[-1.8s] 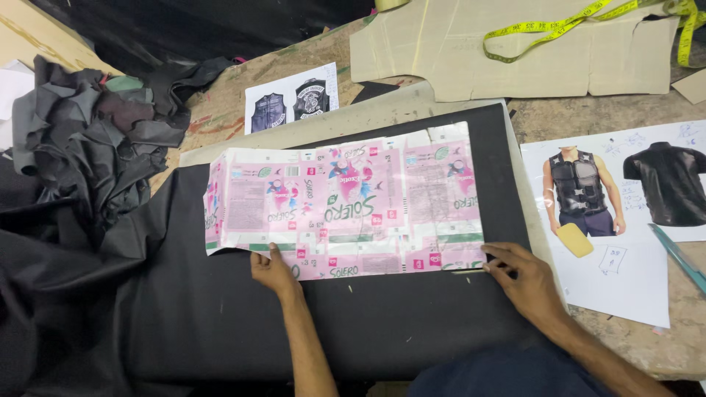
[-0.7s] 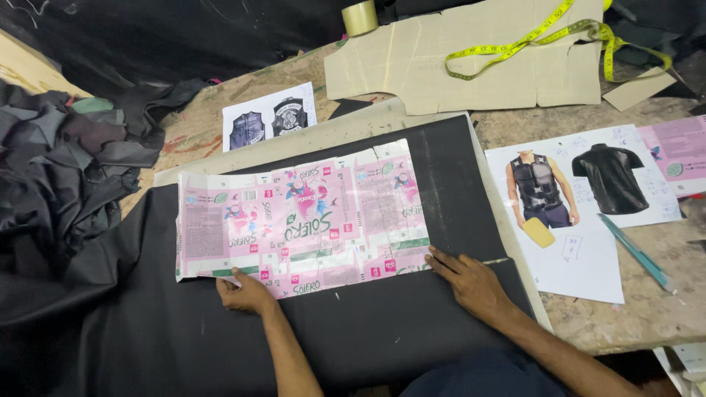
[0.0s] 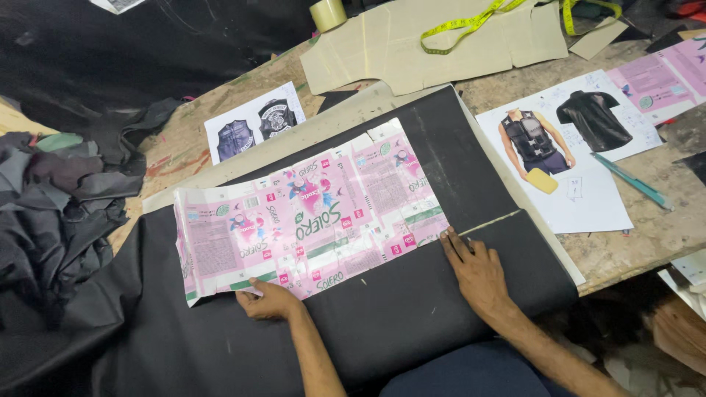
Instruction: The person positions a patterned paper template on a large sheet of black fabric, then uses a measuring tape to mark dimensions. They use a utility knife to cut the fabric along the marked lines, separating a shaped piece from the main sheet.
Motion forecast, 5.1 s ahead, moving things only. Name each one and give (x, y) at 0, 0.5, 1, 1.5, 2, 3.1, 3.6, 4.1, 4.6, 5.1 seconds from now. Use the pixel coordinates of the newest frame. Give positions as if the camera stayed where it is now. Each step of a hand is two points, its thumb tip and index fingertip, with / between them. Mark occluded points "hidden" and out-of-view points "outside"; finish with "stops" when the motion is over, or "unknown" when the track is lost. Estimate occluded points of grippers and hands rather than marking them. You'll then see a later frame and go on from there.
pink printed cardboard pattern template: (312, 217) (310, 222) (313, 223) (313, 220) (311, 219) (308, 219) (305, 218) (297, 214) stops
left hand: (254, 281)/(242, 281) (251, 283)/(240, 284) (251, 282)/(242, 282) (250, 279)/(242, 279) (378, 218)/(356, 194) (411, 195)/(398, 147) (405, 194)/(398, 150) (363, 160)/(339, 140) (357, 145)/(345, 142) (375, 134)/(371, 115)
right hand: (464, 262)/(445, 236) (460, 272)/(440, 242) (460, 273)/(441, 242) (461, 271)/(441, 243) (460, 272)/(439, 242) (432, 264)/(426, 239) (415, 255)/(420, 227) (414, 234)/(405, 195) stops

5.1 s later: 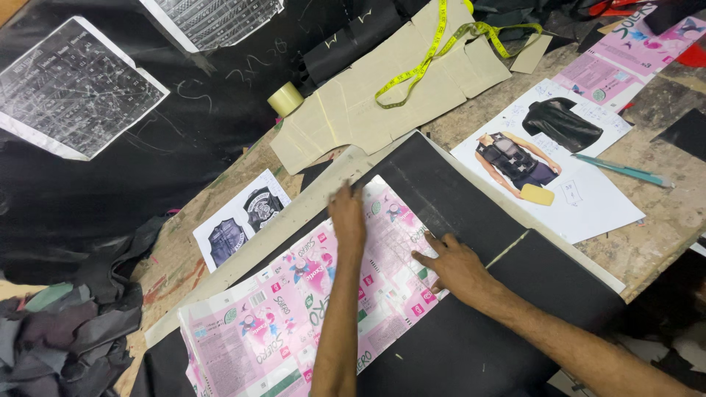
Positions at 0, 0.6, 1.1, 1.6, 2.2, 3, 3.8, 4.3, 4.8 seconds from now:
pink printed cardboard pattern template: (311, 304) (321, 306) (321, 307) (323, 303) (327, 300) (323, 302) (322, 307) (310, 315) (314, 309)
yellow tailor's chalk: (536, 194) (536, 194) (531, 197) (465, 260) (380, 174) (531, 254) (569, 214) stops
left hand: (362, 197)/(353, 182) (419, 236)/(371, 178) (418, 240)/(374, 178) (416, 241)/(373, 177) (415, 241)/(372, 180) (416, 242)/(371, 178) outside (295, 380)/(275, 386) (294, 379)/(275, 386)
right hand: (435, 293)/(411, 253) (477, 280)/(466, 263) (533, 205)/(539, 187) (466, 272)/(458, 245) (378, 182)/(371, 162) (536, 270)/(536, 242) (433, 272)/(440, 231) (394, 311)/(381, 297) (392, 301)/(382, 288)

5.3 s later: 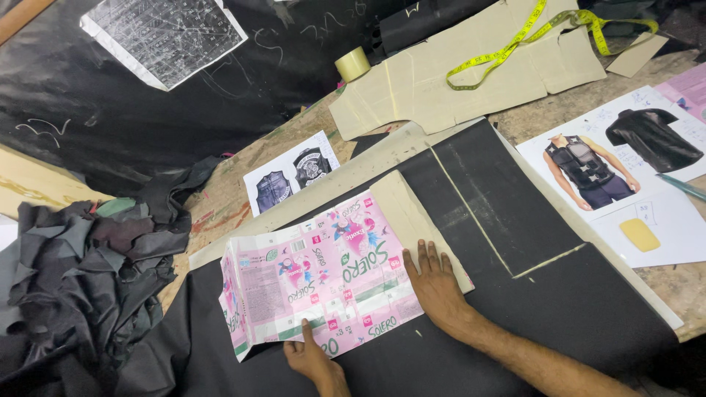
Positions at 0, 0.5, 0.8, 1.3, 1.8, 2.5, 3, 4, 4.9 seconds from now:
pink printed cardboard pattern template: (345, 271) (339, 271) (334, 274) (322, 276) (335, 213) (341, 161) (341, 173) (375, 250) (385, 249)
left hand: (306, 323)/(297, 322) (236, 340)/(246, 319) (247, 328)/(250, 318) (247, 326)/(238, 322) (227, 306)/(166, 325) (251, 206)/(192, 158) (232, 192)/(229, 179) (290, 317)/(292, 303) (294, 317)/(293, 304)
right hand: (423, 279)/(410, 250) (413, 252)/(418, 221) (411, 248)/(418, 215) (416, 265)/(409, 219) (515, 135)/(485, 127) (493, 102)/(476, 114) (518, 114)/(485, 128) (502, 216)/(488, 190) (491, 206)/(482, 187)

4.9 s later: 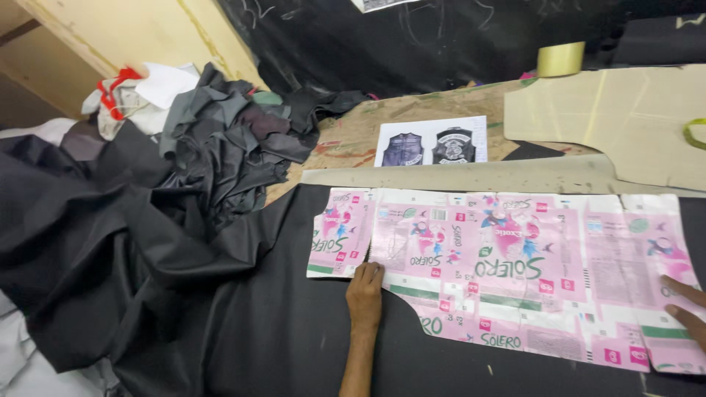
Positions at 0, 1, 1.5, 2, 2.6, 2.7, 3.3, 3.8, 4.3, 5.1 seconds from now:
pink printed cardboard pattern template: (496, 270) (489, 266) (479, 259) (477, 254) (479, 254) (478, 254) (486, 259) (487, 260) (506, 263) (489, 257)
left hand: (377, 278)/(381, 266) (430, 219)/(409, 183) (516, 242)/(499, 197) (514, 244)/(497, 199) (514, 246)/(497, 197) (513, 248)/(497, 199) (516, 248)/(499, 199) (516, 244)/(501, 203) (420, 225)/(384, 200) (402, 215)/(377, 197)
right hand: (654, 299)/(652, 271) (661, 311)/(669, 284) (661, 307)/(669, 279) (659, 306)/(666, 278) (663, 303)/(669, 275) (660, 307)/(663, 279) (577, 298)/(590, 261) (553, 236)/(587, 199) (555, 241)/(575, 204) (423, 250)/(434, 212)

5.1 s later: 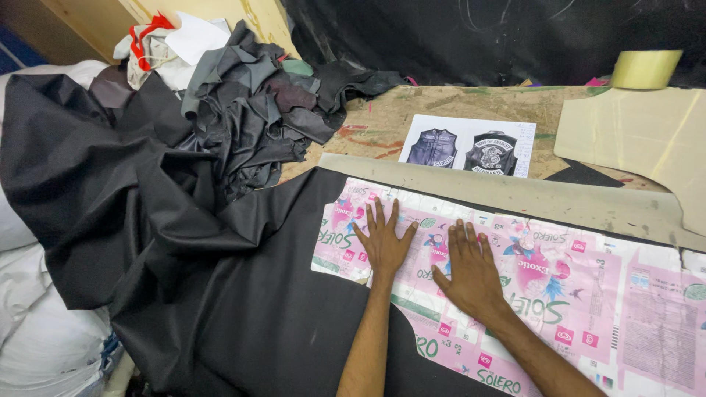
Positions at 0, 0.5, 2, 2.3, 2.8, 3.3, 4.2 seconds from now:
pink printed cardboard pattern template: (507, 290) (505, 292) (479, 281) (485, 285) (484, 283) (484, 294) (481, 288)
left hand: (418, 224)/(394, 199) (384, 222)/(392, 201) (376, 229)/(368, 200) (370, 225)/(367, 195) (365, 227)/(354, 194) (363, 226)/(353, 195) (456, 305)/(456, 298)
right hand: (434, 268)/(454, 227) (413, 274)/(408, 236) (392, 234)/(395, 194) (381, 339)/(371, 281) (379, 255)/(389, 208) (405, 286)/(391, 248) (427, 294)/(438, 250)

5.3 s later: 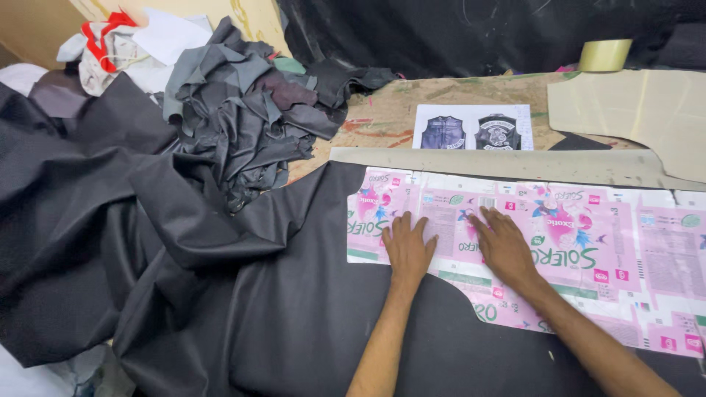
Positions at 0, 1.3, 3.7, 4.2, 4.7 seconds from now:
left hand: (438, 239)/(424, 218) (443, 226)/(461, 180) (441, 227)/(458, 184) stops
right hand: (479, 237)/(472, 213) (530, 339)/(508, 316) unknown

